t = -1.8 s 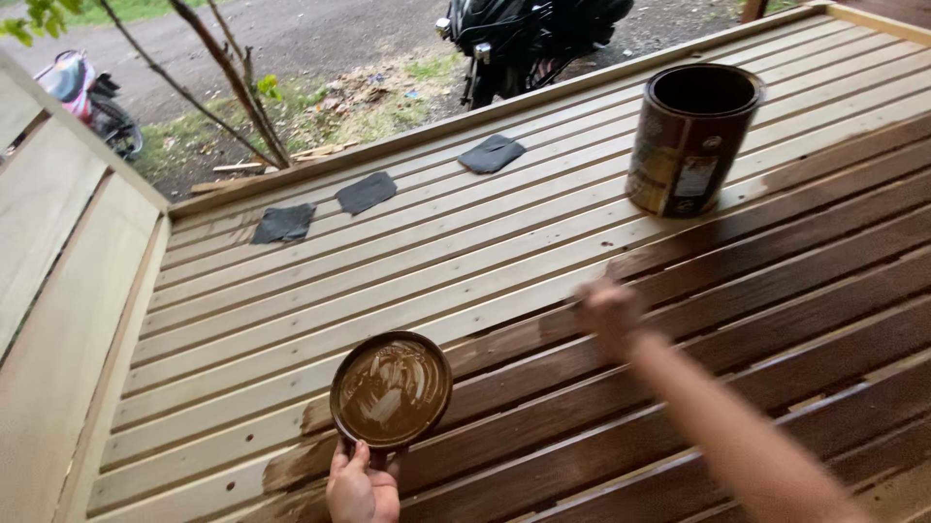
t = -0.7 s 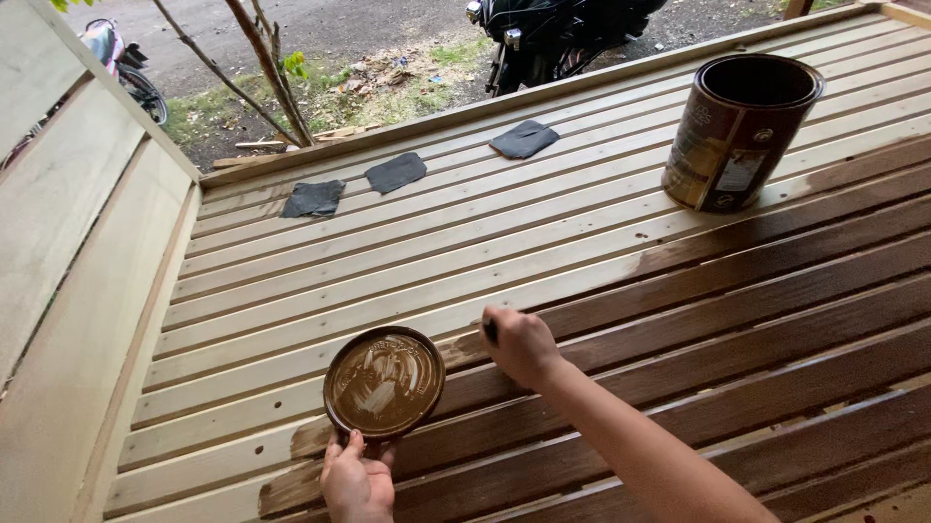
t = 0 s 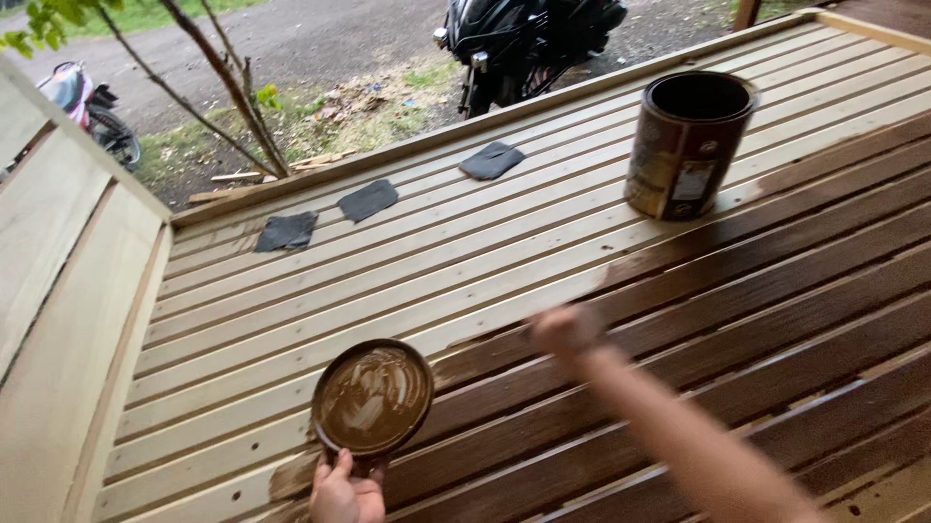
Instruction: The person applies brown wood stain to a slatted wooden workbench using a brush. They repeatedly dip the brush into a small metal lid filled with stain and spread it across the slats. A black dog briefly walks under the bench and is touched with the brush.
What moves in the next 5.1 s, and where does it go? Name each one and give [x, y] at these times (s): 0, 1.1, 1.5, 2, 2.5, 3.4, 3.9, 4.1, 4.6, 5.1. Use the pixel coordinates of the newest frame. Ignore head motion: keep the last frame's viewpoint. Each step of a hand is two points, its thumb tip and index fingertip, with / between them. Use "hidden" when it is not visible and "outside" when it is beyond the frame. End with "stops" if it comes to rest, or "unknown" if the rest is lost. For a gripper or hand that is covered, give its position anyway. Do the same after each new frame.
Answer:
round metal can lid: [372, 398] [475, 364] [480, 348] [500, 335] [591, 316] [652, 280] [692, 263] [697, 261] [727, 253] [714, 259]
paintbrush with orange and black handle: [541, 334] [572, 312] [762, 262] [632, 287] [874, 219] [893, 205] outside outside stops
left hand: [343, 452]/[333, 431] [465, 415]/[440, 388] [461, 397]/[444, 366] [483, 380]/[467, 352] [584, 355]/[557, 338] [645, 318]/[619, 304] [684, 299]/[660, 284] [687, 296]/[664, 280] [709, 287]/[690, 273] [698, 294]/[676, 279]
right hand: [542, 311]/[552, 310] [587, 295]/[591, 305] [773, 231]/[776, 247] [628, 290]/[638, 283] [892, 188]/[900, 206] [920, 177]/[914, 186] outside outside outside outside

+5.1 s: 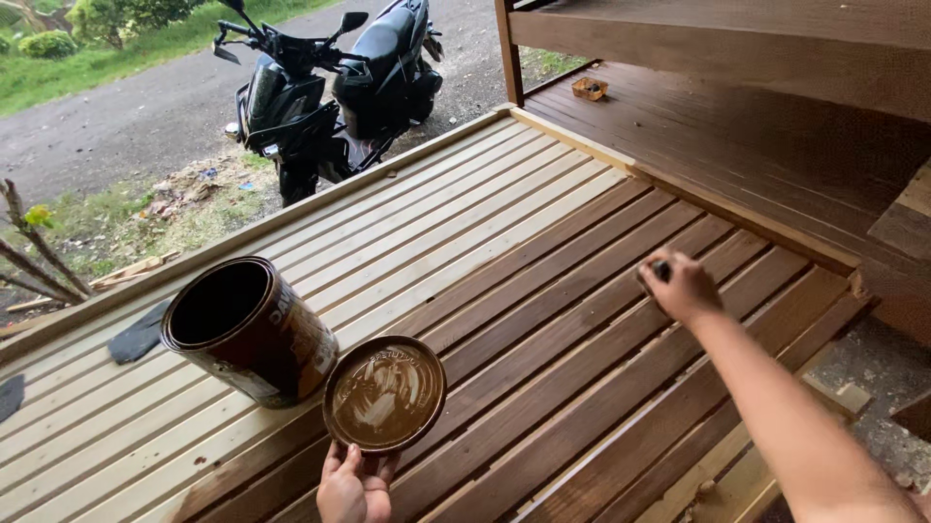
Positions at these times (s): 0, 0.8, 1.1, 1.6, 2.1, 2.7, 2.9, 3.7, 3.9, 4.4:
round metal can lid: [384, 395] [404, 363] [445, 352] [451, 342] [471, 332] stops
paintbrush with orange and black handle: [658, 273] [620, 296] [711, 226] [587, 303] [668, 229] [631, 275] [679, 238] [695, 269] [735, 232] [626, 305]
left hand: [352, 449]/[346, 426] [379, 413]/[368, 391] [422, 400]/[410, 384] [437, 392]/[417, 376] [457, 383]/[440, 368] [464, 379]/[446, 363] [458, 380]/[441, 365] stops
right hand: [635, 271]/[642, 269] [630, 279]/[642, 287] [693, 221]/[700, 215] [588, 276]/[594, 277] [661, 225]/[662, 224] [624, 269]/[628, 269] [667, 240]/[670, 241] [697, 240]/[699, 245] [723, 214]/[724, 220] [624, 285]/[617, 279]

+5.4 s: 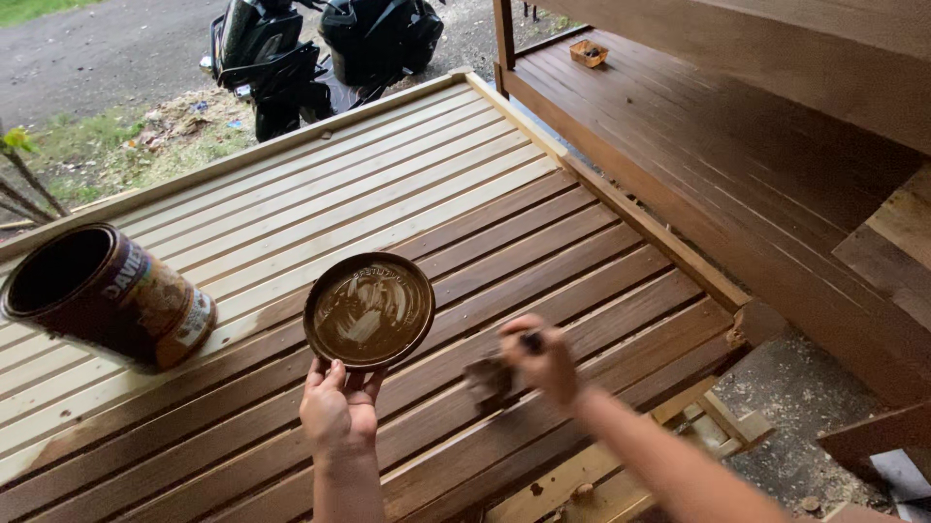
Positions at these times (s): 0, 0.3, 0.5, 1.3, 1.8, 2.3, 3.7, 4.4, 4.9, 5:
round metal can lid: [368, 311] [369, 316] [356, 321] [243, 389] [229, 399] [238, 391] [276, 367] [384, 301] [368, 310] [374, 306]
paintbrush with orange and black handle: [505, 366] [653, 290] [665, 233] [393, 400] [409, 377] [473, 373] [476, 377] [718, 275] [500, 357] [532, 339]
left hand: [333, 365]/[330, 342] [333, 370]/[329, 348] [318, 380]/[313, 359] [204, 456]/[197, 433] [189, 469]/[183, 443] [198, 460]/[195, 435] [234, 429]/[230, 402] [350, 352]/[344, 331] [338, 362]/[326, 342] [346, 360]/[335, 341]
right hand: [506, 337]/[518, 331] [655, 262]/[659, 264] [653, 238]/[650, 220] [403, 338]/[397, 365] [420, 324]/[413, 347] [480, 317]/[482, 331] [446, 378]/[471, 382] [704, 221]/[703, 255] [476, 355]/[489, 367] [512, 304]/[519, 317]

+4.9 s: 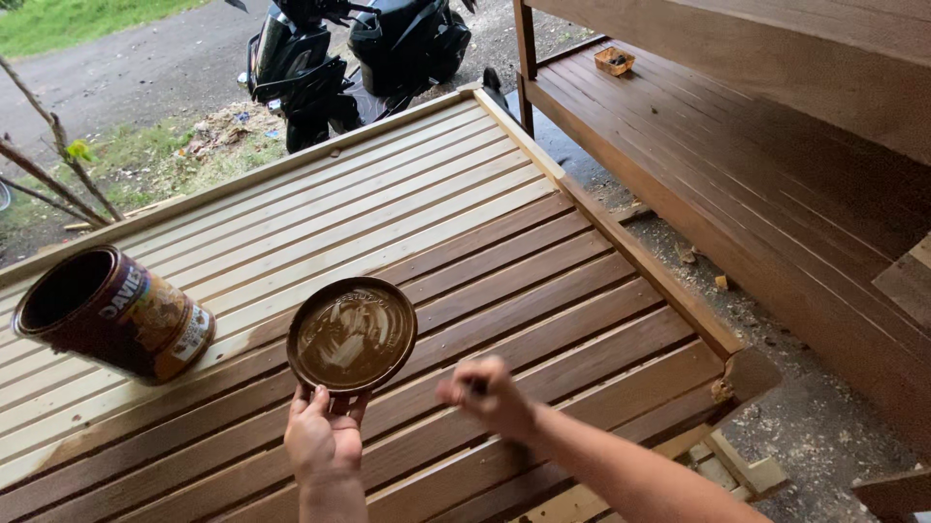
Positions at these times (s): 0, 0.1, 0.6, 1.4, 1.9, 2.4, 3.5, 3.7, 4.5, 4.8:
round metal can lid: [352, 336] [359, 332] [440, 308] [514, 315] [486, 331] [506, 332] [509, 294] [510, 287] [478, 294] [503, 294]
paintbrush with orange and black handle: [479, 392] [516, 374] [705, 259] [522, 309] [504, 337] [534, 345] [644, 215] [680, 246] [598, 199] [661, 245]
left hand: [317, 389]/[310, 366] [325, 387]/[318, 366] [408, 353]/[401, 334] [471, 339]/[475, 318] [422, 346]/[442, 332] [442, 338]/[456, 334] [461, 313]/[466, 306] [461, 310]/[467, 303] [435, 324]/[436, 316] [455, 324]/[458, 314]
right hand: [453, 389]/[468, 402] [496, 337]/[504, 349] [726, 208]/[701, 235] [531, 339]/[522, 325] [538, 363]/[522, 353] [578, 331]/[573, 348] [653, 213]/[649, 215] [689, 240]/[687, 245] [607, 192]/[608, 194] [672, 239]/[670, 242]

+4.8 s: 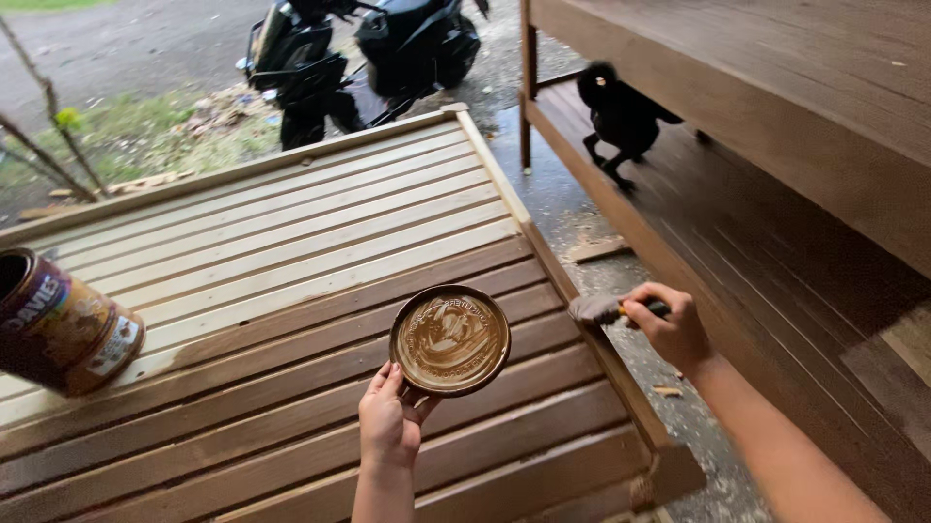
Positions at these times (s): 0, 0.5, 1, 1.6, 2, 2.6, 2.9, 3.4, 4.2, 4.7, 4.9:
round metal can lid: [449, 340] [474, 348] [434, 332] [409, 325] [422, 328] [446, 348] [433, 335] [396, 320] [426, 339] [454, 369] [460, 374]
paintbrush with orange and black handle: [618, 308] [722, 426] [612, 266] [536, 240] [576, 291] [667, 404] [666, 319] [560, 208] [655, 345] [747, 470] [786, 473]
left hand: [393, 369]/[400, 356] [411, 372]/[424, 362] [376, 362]/[390, 349] [355, 358]/[362, 347] [364, 359]/[374, 345] [384, 373]/[397, 360] [373, 363]/[387, 349] [339, 357]/[348, 343] [365, 370]/[378, 354] [384, 399]/[402, 384] [390, 401]/[409, 390]
right hand: [630, 304]/[628, 306] [739, 414]/[736, 424] [619, 268]/[617, 256] [535, 251]/[535, 245] [578, 302]/[577, 294] [666, 399]/[666, 391] [653, 298]/[662, 307] [560, 200]/[570, 200] [664, 340]/[669, 344] [777, 471]/[774, 478] [801, 458]/[802, 467]

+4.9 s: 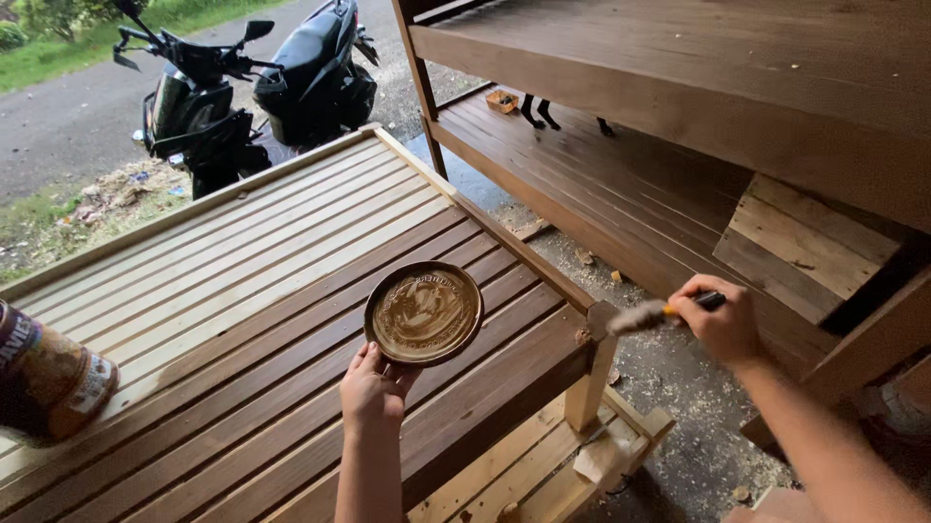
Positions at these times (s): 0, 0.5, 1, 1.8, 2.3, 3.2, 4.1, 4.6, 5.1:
round metal can lid: [423, 312] [417, 312] [385, 308] [352, 312] [363, 318] [296, 373] [238, 418] [256, 403] [258, 404]
paintbrush with orange and black handle: [665, 311] [627, 288] [551, 253] [464, 196] [546, 250] [458, 367] [377, 397] [491, 333] [499, 358]
left hand: [370, 348]/[384, 337] [365, 346]/[378, 335] [340, 347]/[348, 334] [313, 352]/[317, 342] [328, 358]/[330, 348] [253, 425]/[261, 409] [180, 480]/[196, 460] [196, 465]/[216, 443] [200, 468]/[218, 443]
right hand: [670, 296]/[673, 304] [642, 266]/[646, 275] [532, 219]/[545, 222] [463, 184]/[471, 183] [552, 238]/[560, 242] [451, 367]/[461, 368] [387, 363]/[393, 374] [471, 321]/[499, 335] [496, 291]/[521, 329]

